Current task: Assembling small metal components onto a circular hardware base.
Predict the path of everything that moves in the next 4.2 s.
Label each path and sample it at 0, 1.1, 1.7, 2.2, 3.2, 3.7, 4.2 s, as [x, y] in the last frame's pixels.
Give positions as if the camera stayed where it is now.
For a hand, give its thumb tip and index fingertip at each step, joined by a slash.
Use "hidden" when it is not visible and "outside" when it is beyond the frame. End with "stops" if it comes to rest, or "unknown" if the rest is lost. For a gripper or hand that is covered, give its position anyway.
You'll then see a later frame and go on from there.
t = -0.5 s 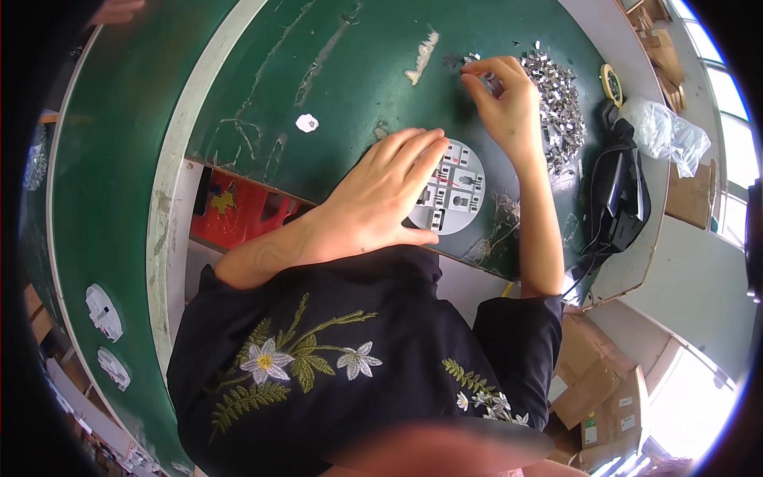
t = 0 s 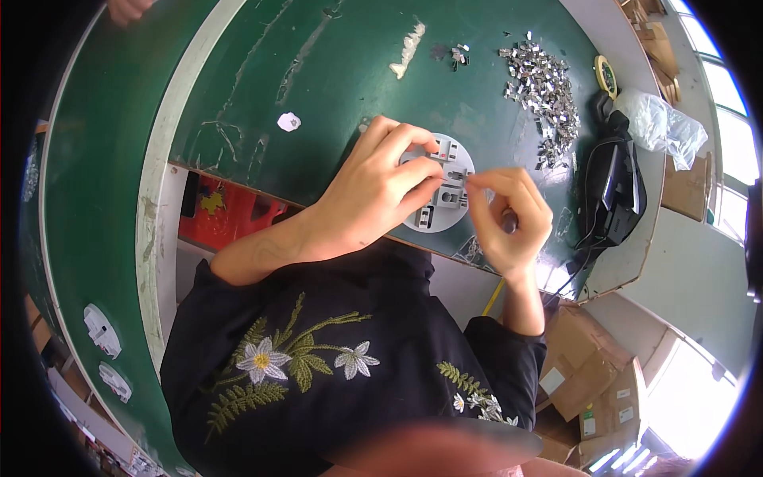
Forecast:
round grey hardware base: [432, 182] [428, 182] [426, 184] [432, 183] [133, 68] hidden hidden
small yellow-handled tool: [509, 221] [452, 211] [443, 195] hidden hidden [584, 263] [584, 263]
left hand: [430, 185]/[438, 175] [414, 180]/[415, 169] [415, 177]/[416, 167] [422, 224]/[438, 135] [169, 73]/[97, 75] unknown
right hand: [471, 186]/[472, 179] [466, 201]/[462, 194] [449, 184]/[437, 173] [550, 174]/[515, 221] [615, 264]/[576, 269] [535, 164]/[557, 134] [684, 243]/[695, 232]

